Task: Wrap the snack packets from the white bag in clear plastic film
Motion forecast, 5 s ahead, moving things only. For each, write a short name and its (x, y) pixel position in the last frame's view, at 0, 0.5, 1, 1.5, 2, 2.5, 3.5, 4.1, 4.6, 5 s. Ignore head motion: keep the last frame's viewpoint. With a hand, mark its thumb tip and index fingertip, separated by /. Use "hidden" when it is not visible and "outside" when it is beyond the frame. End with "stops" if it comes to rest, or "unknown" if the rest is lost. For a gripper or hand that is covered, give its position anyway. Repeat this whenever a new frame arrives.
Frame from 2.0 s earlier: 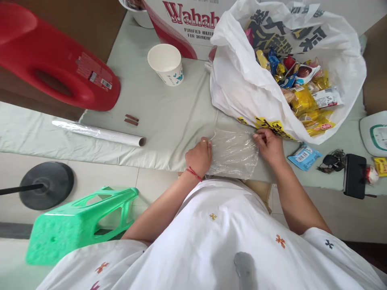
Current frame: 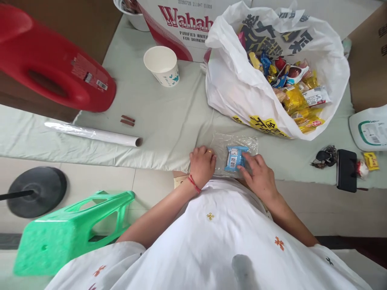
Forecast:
light blue snack packet: (237, 159) (237, 151) (236, 154) (245, 157) (244, 157) (249, 156) (253, 157) (250, 155) (254, 151) (242, 156)
clear plastic film sheet: (233, 155) (238, 149) (243, 155) (244, 156) (246, 157) (248, 154) (251, 154) (247, 156) (251, 152) (239, 157)
left hand: (213, 155)/(213, 157) (247, 167)/(246, 165) (242, 169)/(243, 169) (234, 180)/(242, 179) (237, 163)/(239, 161) (247, 183)/(250, 174) (243, 166)/(249, 156) (237, 163)/(242, 158) (250, 162)/(251, 165) (242, 164)/(230, 152)
right hand: (240, 165)/(243, 152) (253, 163)/(245, 154) (241, 137)/(241, 141) (269, 155)/(254, 155) (261, 161)/(254, 164) (253, 163)/(249, 163) (267, 157)/(265, 159) (253, 145)/(256, 148) (253, 145)/(253, 149) (246, 143)/(246, 144)

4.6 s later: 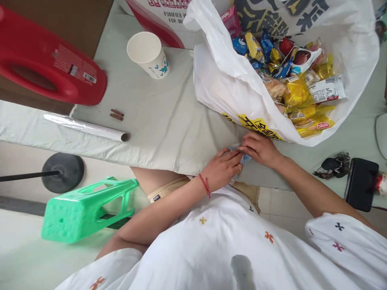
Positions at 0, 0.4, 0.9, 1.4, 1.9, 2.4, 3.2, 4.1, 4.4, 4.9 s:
light blue snack packet: (240, 155) (226, 160) (221, 160) (232, 153) (225, 151) (224, 156) (229, 161) outside stops
clear plastic film sheet: (240, 155) (226, 160) (222, 159) (233, 150) (226, 150) (224, 154) (229, 159) outside stops
left hand: (236, 166)/(239, 169) (227, 169)/(216, 154) (215, 168)/(208, 158) (226, 164)/(232, 154) (223, 162)/(229, 157) (223, 173)/(223, 151) (218, 156)/(219, 163) (172, 112)/(174, 113) (195, 60)/(192, 53) (197, 150)/(199, 148)
right hand: (240, 149)/(243, 152) (236, 145)/(238, 145) (232, 171)/(222, 162) (247, 153)/(241, 146) (232, 158)/(225, 157) (226, 173)/(219, 160) (226, 167)/(227, 151) (343, 147)/(339, 149) (289, 182)/(288, 180) (234, 160)/(229, 153)

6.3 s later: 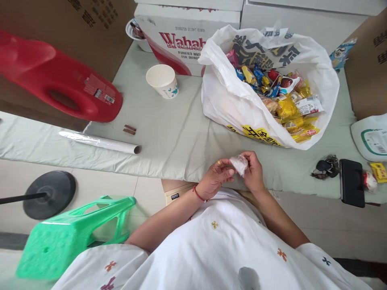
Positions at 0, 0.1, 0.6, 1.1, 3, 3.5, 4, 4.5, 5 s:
clear plastic film sheet: (239, 164) (235, 163) (224, 160) (231, 168) (238, 152) (225, 158) (231, 161) (225, 157) (234, 149)
white paper cup: (163, 81) (163, 81) (163, 81) (163, 81) hidden (348, 67) stops
left hand: (236, 171)/(232, 165) (237, 168)/(231, 166) (225, 162)/(217, 169) unknown
right hand: (240, 161)/(241, 158) (236, 166)/(235, 159) (234, 163)/(228, 160) (249, 157)/(242, 154) unknown

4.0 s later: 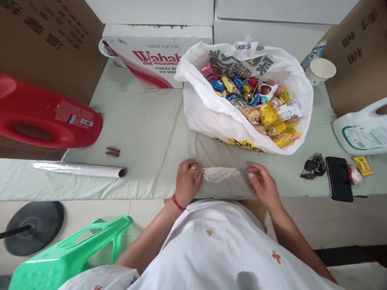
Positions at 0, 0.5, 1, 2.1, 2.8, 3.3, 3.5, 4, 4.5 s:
clear plastic film sheet: (221, 173) (213, 172) (221, 164) (208, 167) (211, 178) (214, 182) (209, 182) (211, 183) (214, 173)
left hand: (201, 171)/(201, 171) (182, 173)/(179, 176) (210, 165)/(208, 170) (197, 167)/(197, 179) (188, 170)/(186, 181) (181, 186)/(176, 190) (186, 186)/(188, 183) (208, 179)/(207, 163) (198, 173)/(194, 154)
right hand: (246, 175)/(247, 167) (238, 162)/(242, 163) (243, 151)/(244, 151) (223, 159)/(225, 162) (237, 179)/(245, 186) (244, 168)/(245, 170) (220, 163)/(223, 160) (212, 161)/(217, 159) (233, 147)/(237, 148)

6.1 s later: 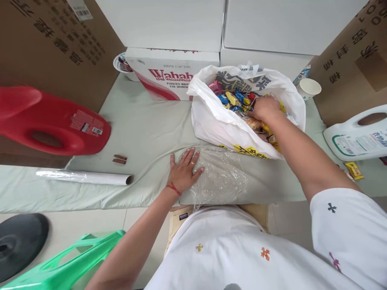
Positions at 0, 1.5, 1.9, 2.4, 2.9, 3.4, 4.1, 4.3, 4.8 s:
clear plastic film sheet: (216, 176) hidden (208, 179) (207, 178) (206, 178) (217, 180) (222, 181) (221, 183) (200, 182)
yellow and blue snack packets: (234, 99) (229, 164) (208, 169) (205, 175) (206, 174) (210, 172) (213, 173) (214, 173) (208, 175)
right hand: (245, 101)/(253, 104) (219, 172)/(218, 161) (208, 184)/(201, 160) (209, 180)/(203, 169) (209, 186)/(201, 179) (217, 189)/(209, 183) (231, 203)/(226, 194) (229, 202)/(226, 203) (209, 168)/(208, 167)

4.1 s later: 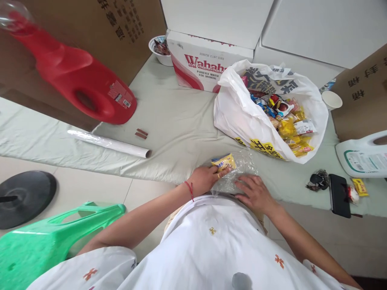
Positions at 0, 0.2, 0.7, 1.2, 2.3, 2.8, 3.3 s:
clear plastic film sheet: (235, 171) (234, 172) (215, 166) (212, 160) (213, 158) (197, 165) (208, 159)
yellow and blue snack packets: (224, 164) (225, 164) (220, 164) (219, 163) (216, 155) (204, 164) (211, 159)
left hand: (217, 177)/(227, 171) (215, 176)/(227, 171) (203, 169)/(209, 157) (190, 163)/(188, 164) (223, 170)/(229, 164) (188, 160)/(186, 156) (203, 159)/(204, 163)
right hand: (239, 193)/(235, 184) (238, 191)/(235, 191) (223, 157)/(221, 157) (223, 157)/(222, 158) (219, 155)/(219, 158) (209, 163)/(206, 157) (207, 173)/(195, 163)

